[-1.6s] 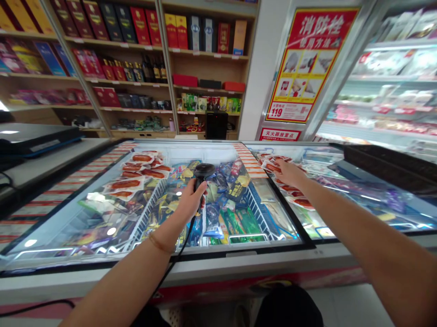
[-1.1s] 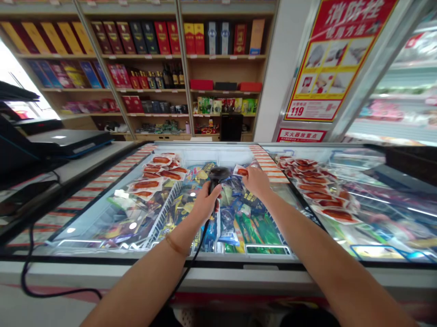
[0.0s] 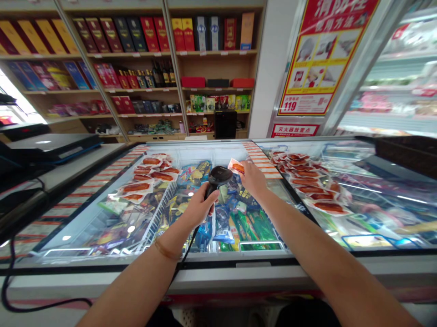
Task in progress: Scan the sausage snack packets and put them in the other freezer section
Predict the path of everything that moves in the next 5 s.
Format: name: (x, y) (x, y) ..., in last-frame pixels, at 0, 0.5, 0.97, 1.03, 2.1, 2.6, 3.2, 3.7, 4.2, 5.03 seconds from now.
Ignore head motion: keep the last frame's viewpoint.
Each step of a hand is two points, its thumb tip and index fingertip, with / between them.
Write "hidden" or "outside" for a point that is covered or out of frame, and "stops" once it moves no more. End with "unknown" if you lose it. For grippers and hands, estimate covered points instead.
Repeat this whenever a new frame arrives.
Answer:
black handheld barcode scanner: (217, 180) (207, 179) (96, 183) (75, 188) (213, 178) (207, 179) (212, 178) (213, 179) (214, 178) (61, 194)
red sausage snack packet: (238, 167) (240, 167) (167, 167) (155, 167) (152, 162) stops
red sausage snack packet: hidden hidden hidden hidden hidden (343, 188) (242, 165) (236, 169) (236, 169) (152, 164)
left hand: (223, 190)/(217, 191) (215, 184)/(209, 188) (107, 179)/(107, 188) (89, 184)/(88, 194) (222, 180)/(215, 185) (217, 184)/(209, 188) (219, 187)/(213, 190) (220, 187)/(214, 189) (221, 188)/(214, 191) (76, 193)/(78, 202)
right hand: (240, 172)/(241, 165) (245, 174)/(241, 165) (170, 173)/(166, 164) (158, 175)/(154, 165) (310, 173)/(303, 173) (347, 195)/(335, 189) (242, 171)/(242, 159) (237, 172)/(235, 162) (237, 172)/(235, 162) (157, 168)/(155, 160)

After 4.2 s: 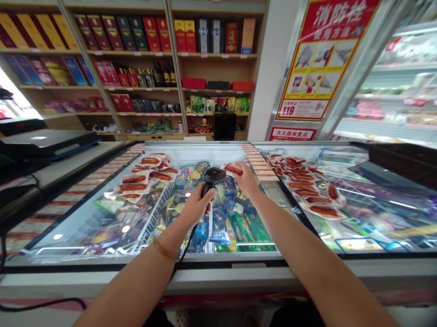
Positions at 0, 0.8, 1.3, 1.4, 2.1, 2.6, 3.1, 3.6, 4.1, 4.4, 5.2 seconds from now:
black handheld barcode scanner: (212, 179) (58, 191) (85, 188) (94, 185) (205, 179) (207, 181) (202, 179) (202, 178) (214, 182) (215, 182) (90, 189)
red sausage snack packet: (234, 170) (150, 163) (140, 170) stops
red sausage snack packet: (333, 192) (333, 192) (333, 192) (333, 192) (333, 192) (328, 177) (260, 168) (229, 179) (234, 172) (234, 171) (188, 162)
left hand: (219, 188)/(212, 191) (74, 190)/(75, 199) (96, 187)/(99, 195) (106, 185)/(108, 193) (213, 182)/(207, 188) (214, 185)/(208, 190) (210, 182)/(205, 188) (209, 181)/(204, 188) (219, 192)/(213, 194) (219, 193)/(212, 194) (102, 186)/(104, 195)
right hand: (235, 173)/(234, 163) (155, 168)/(154, 159) (167, 170)/(166, 163) (173, 170)/(172, 163) (335, 184)/(343, 190) (322, 181)/(331, 181) (252, 166)/(252, 162) (228, 181)/(226, 173) (232, 175)/(231, 166) (232, 175)/(231, 167) (192, 166)/(193, 158)

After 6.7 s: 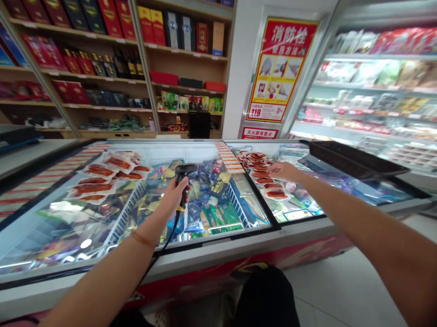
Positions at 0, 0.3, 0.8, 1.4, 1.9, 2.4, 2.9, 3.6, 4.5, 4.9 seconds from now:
black handheld barcode scanner: (184, 175) (182, 175) (183, 177) (170, 173) (170, 172) (179, 174) (182, 174) (107, 171) (20, 190) (162, 171)
red sausage snack packet: (273, 186) (274, 186) (284, 180) (193, 169) (194, 174) (203, 165) (203, 165) (188, 161) (115, 166) hidden
left hand: (191, 177)/(185, 182) (189, 179)/(183, 185) (190, 180)/(185, 186) (178, 173)/(174, 181) (178, 173)/(174, 181) (185, 180)/(179, 185) (187, 181)/(180, 186) (120, 171)/(117, 179) (42, 185)/(43, 197) (170, 172)/(165, 178)
right hand: (268, 176)/(267, 174) (280, 191)/(275, 184) (285, 186)/(283, 184) (203, 170)/(199, 171) (194, 176)/(193, 170) (205, 168)/(202, 163) (204, 168)/(201, 163) (190, 164)/(188, 158) (131, 161)/(128, 155) (233, 170)/(228, 167)

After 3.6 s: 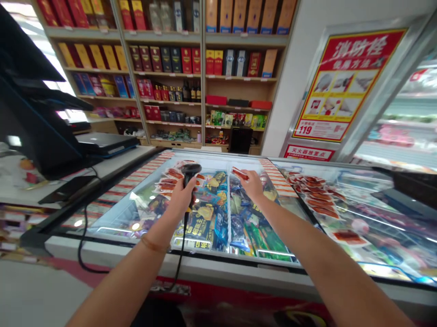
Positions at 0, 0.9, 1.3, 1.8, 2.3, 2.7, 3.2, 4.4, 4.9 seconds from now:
black handheld barcode scanner: (189, 175) (147, 180) (227, 181) (239, 186) (239, 186) (234, 185) (239, 188) (193, 179) (107, 189)
red sausage snack packet: (240, 174) (186, 170) hidden hidden hidden hidden hidden hidden hidden
red sausage snack packet: (348, 236) (348, 236) (348, 234) (348, 232) (296, 191) (248, 189) (255, 184) (247, 178) (182, 164)
left hand: (198, 176)/(193, 182) (158, 180)/(154, 187) (234, 184)/(227, 188) (246, 193)/(238, 196) (246, 194)/(238, 196) (241, 190)/(233, 194) (245, 195)/(236, 199) (202, 182)/(195, 187) (118, 187)/(116, 196)
right hand: (241, 177)/(239, 171) (198, 168)/(196, 162) (287, 190)/(280, 185) (350, 239)/(345, 229) (293, 193)/(292, 184) (245, 191)/(246, 182) (254, 188)/(252, 179) (247, 182)/(245, 175) (182, 167)/(182, 162)

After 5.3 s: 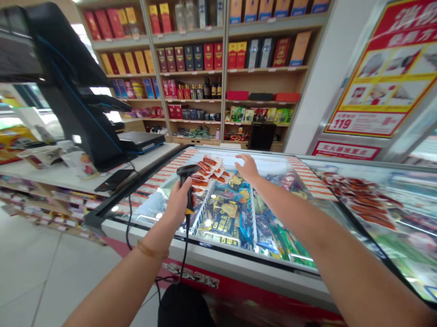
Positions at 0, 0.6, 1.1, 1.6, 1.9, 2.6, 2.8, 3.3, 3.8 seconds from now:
black handheld barcode scanner: (186, 177) (273, 183) (263, 184) (264, 184) (262, 185) (272, 187) (272, 186) (250, 178) (156, 183)
red sausage snack packet: (376, 221) (376, 221) (384, 223) (322, 189) (280, 189) (290, 181) (291, 180) (291, 178) (204, 167)
left hand: (194, 176)/(190, 184) (281, 188)/(270, 192) (272, 189)/(261, 194) (273, 189)/(262, 193) (271, 188)/(261, 194) (276, 199)/(268, 198) (277, 198)/(269, 198) (257, 184)/(248, 187) (166, 182)/(161, 189)
right hand: (236, 163)/(234, 158) (379, 215)/(374, 213) (373, 228)/(373, 219) (314, 194)/(313, 189) (278, 188)/(280, 185) (288, 185)/(286, 178) (288, 184)/(287, 178) (290, 183)/(289, 174) (205, 172)/(206, 163)

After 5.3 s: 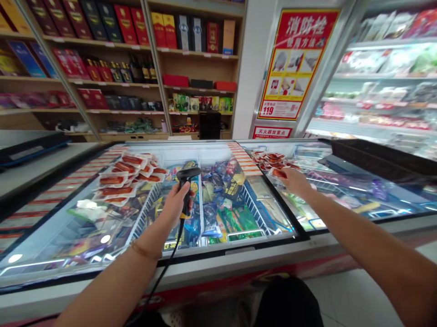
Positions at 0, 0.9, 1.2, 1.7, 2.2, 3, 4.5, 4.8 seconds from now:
black handheld barcode scanner: (186, 179) (196, 182) (197, 182) (197, 182) (107, 194) (14, 212) (196, 177) (197, 178)
red sausage snack packet: hidden (214, 169) (214, 170) (215, 168) (186, 162) (104, 171) (135, 160) (135, 160)
left hand: (193, 182)/(189, 188) (200, 192)/(196, 195) (200, 192)/(196, 194) (200, 192)/(195, 194) (115, 198)/(115, 204) (33, 209)/(38, 220) (202, 182)/(197, 188) (203, 182)/(198, 188)

